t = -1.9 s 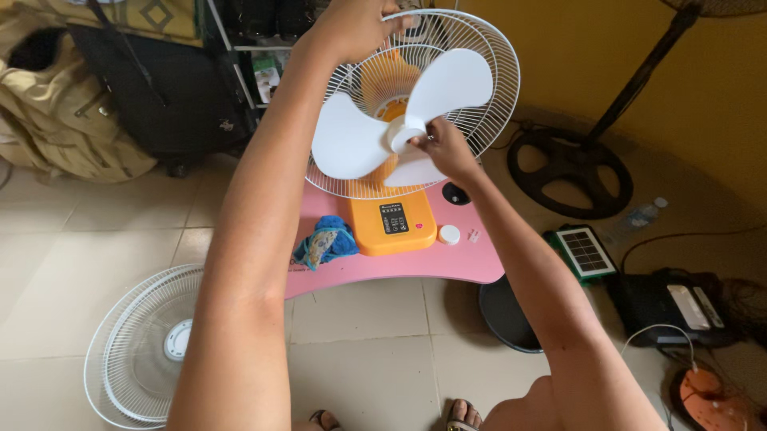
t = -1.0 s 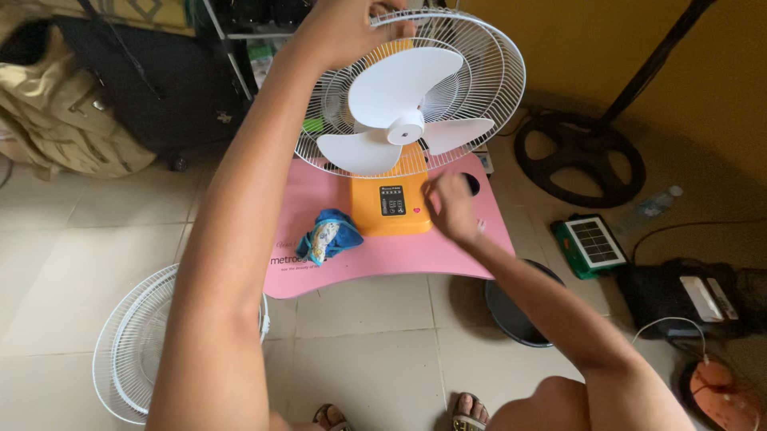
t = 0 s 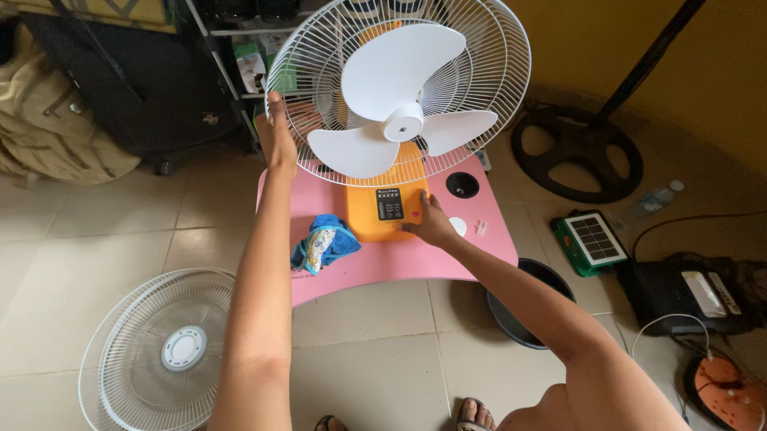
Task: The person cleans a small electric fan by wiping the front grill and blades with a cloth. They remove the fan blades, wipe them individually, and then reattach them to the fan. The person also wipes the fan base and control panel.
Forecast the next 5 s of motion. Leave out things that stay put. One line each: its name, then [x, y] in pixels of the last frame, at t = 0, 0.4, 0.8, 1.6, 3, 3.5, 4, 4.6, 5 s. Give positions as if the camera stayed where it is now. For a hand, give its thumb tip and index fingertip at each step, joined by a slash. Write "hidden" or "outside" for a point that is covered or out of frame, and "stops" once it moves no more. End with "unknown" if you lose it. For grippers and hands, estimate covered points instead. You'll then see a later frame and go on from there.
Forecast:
orange table fan with white rear grill: [395, 117] [395, 119] [394, 120] [393, 120] [386, 134] [391, 134] [392, 133] stops
left hand: [273, 92]/[289, 121] [286, 137]/[288, 146] [313, 163]/[319, 152] [322, 163]/[332, 174] [373, 186]/[367, 176] [376, 174]/[372, 167] [368, 162]/[370, 159] [371, 168]/[365, 169] [371, 168]/[369, 167]
right hand: [398, 230]/[427, 190] [445, 168]/[448, 161] [437, 157]/[433, 155] [440, 161]/[433, 167] [411, 40]/[397, 28] [408, 52]/[402, 46] [426, 76]/[422, 75] [443, 82]/[440, 86] [449, 76]/[447, 82]

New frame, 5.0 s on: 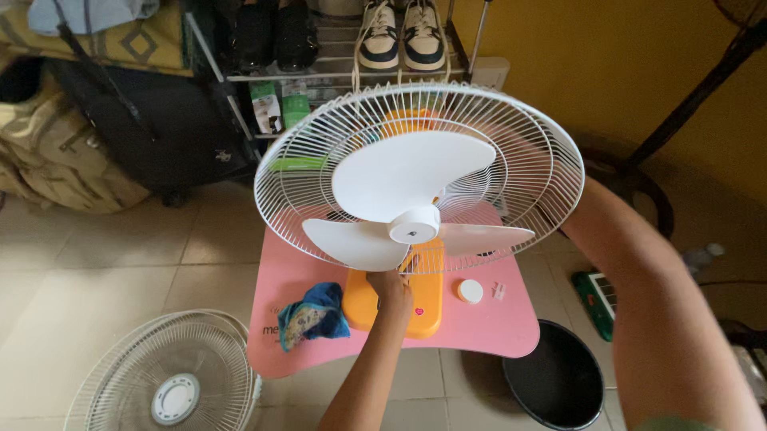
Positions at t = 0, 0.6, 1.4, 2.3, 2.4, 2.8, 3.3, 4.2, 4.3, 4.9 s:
orange table fan with white rear grill: [412, 204] [410, 198] [411, 222] [409, 248] stops
white three-blade fan propeller: [415, 225] [415, 225] [415, 225] [413, 258] [424, 239] [424, 239] [424, 239] [424, 239] [424, 239] [423, 274]
blue cleaning cloth: [313, 315] [313, 315] [313, 315] [313, 315] [313, 315] [347, 361] [431, 175] [417, 196] [416, 208] [402, 247]
left hand: [386, 246]/[383, 242] [383, 291]/[354, 282] [299, 290]/[305, 269] [310, 290]/[301, 271] [332, 316]/[316, 316] [346, 398]/[360, 380] [384, 224]/[377, 188] [378, 208]/[397, 221] [371, 203]/[390, 223] [369, 269]/[371, 246]
right hand: [478, 149]/[475, 153] [521, 297]/[525, 289] [441, 345]/[434, 322] [445, 260]/[464, 265] [426, 300]/[443, 305] outside/[356, 407] [442, 278]/[476, 237] [412, 259]/[388, 240] [418, 267]/[403, 247] [416, 305]/[398, 287]

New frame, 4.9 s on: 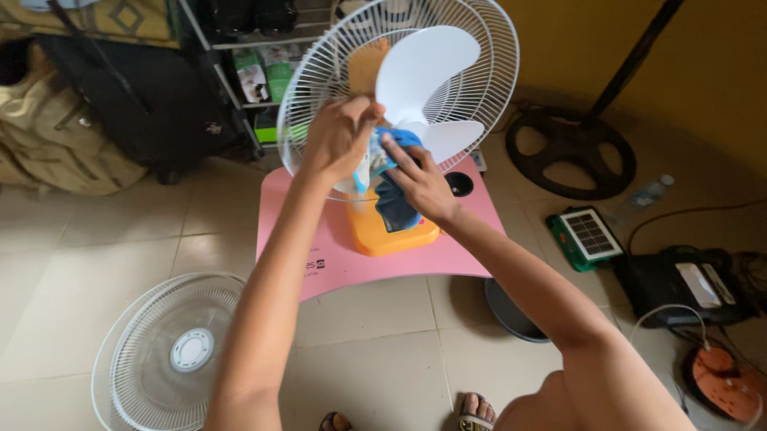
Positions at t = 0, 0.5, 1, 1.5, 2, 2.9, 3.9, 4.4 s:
blue cleaning cloth: [391, 175] [360, 186] [360, 198] [445, 117] [466, 136] [416, 190] [394, 216] [410, 196]
left hand: [374, 107]/[372, 117] [344, 113]/[363, 132] [364, 122]/[362, 120] [363, 142]/[367, 134] [365, 143]/[368, 135] [365, 145]/[367, 137] [367, 149]/[364, 148] [372, 154]/[370, 152]
right hand: [406, 182]/[392, 165] [370, 204]/[353, 194] [383, 209]/[360, 197] [429, 140]/[440, 110] [462, 126]/[460, 101] [421, 182]/[414, 180] [397, 161]/[375, 168] [414, 167]/[414, 166]

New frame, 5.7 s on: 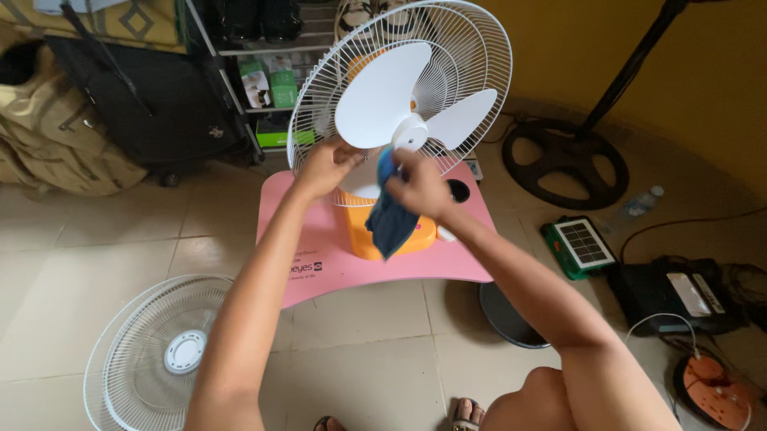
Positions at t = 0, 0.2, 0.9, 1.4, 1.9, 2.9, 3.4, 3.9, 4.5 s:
blue cleaning cloth: [391, 206] [400, 184] [290, 154] [341, 121] [321, 160] [360, 248] [398, 232] [413, 232] [411, 191]
small round white blade cap: [446, 233] [446, 233] [446, 233] [446, 233] [446, 233] [429, 225] [417, 210] [399, 188] [410, 173]
left hand: [363, 161]/[364, 145] [348, 154]/[348, 153] [303, 147]/[285, 120] [341, 110]/[330, 71] [325, 153]/[319, 122] [357, 237]/[359, 218] [386, 208]/[390, 189] [392, 197]/[398, 178] [412, 194]/[409, 162]
right hand: [393, 182]/[388, 170] [420, 125]/[429, 114] [419, 98]/[430, 77] [404, 102]/[417, 97] [395, 104]/[407, 85] [436, 239]/[424, 216] [410, 222]/[405, 190] [404, 200]/[405, 184] [411, 170]/[414, 156]

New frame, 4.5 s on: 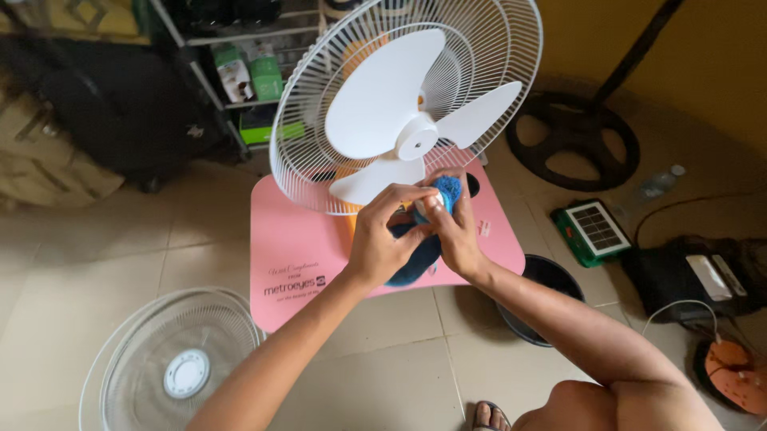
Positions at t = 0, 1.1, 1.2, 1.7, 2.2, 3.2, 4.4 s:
blue cleaning cloth: [429, 221] [449, 259] [454, 261] [466, 233] [415, 215] [387, 229] [418, 231]
small round white blade cap: [429, 204] [439, 238] [447, 236] [399, 213] [381, 246] [358, 260] [361, 266]
left hand: [431, 228]/[428, 190] [441, 239]/[437, 215] [448, 243]/[444, 220] [386, 203]/[394, 193] [388, 248]/[385, 229] [367, 268]/[361, 243] [363, 268]/[357, 256]
right hand: [429, 198]/[432, 179] [436, 265]/[453, 228] [439, 260]/[460, 225] [488, 195]/[502, 193] [406, 205]/[408, 180] [384, 243]/[369, 220] [404, 236]/[400, 213]

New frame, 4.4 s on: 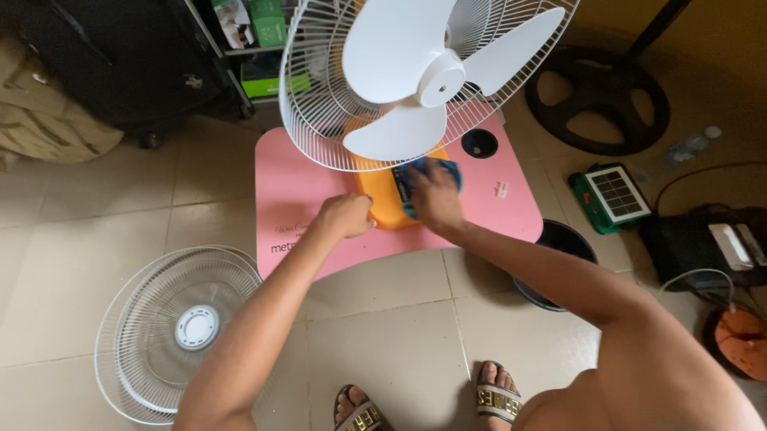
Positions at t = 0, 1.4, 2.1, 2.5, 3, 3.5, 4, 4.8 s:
blue cleaning cloth: [431, 186] [432, 165] [406, 203] [442, 178] [465, 189] [429, 222] [438, 186] [480, 186]
small round white blade cap: [370, 223] hidden [351, 241] [352, 239] [351, 235] [384, 220] [419, 205] [430, 196]
left hand: [372, 224]/[366, 212] [380, 230]/[369, 221] [372, 241]/[368, 221] [370, 235]/[377, 201] [376, 232]/[378, 200] [395, 180]/[406, 201] [397, 170]/[415, 161] [400, 163]/[430, 151]
right hand: [415, 191]/[412, 165] [428, 146]/[419, 130] [415, 241]/[385, 218] [471, 202]/[442, 183] [453, 212]/[468, 176] [446, 229]/[432, 224] [447, 203]/[438, 179] [482, 179]/[491, 162]

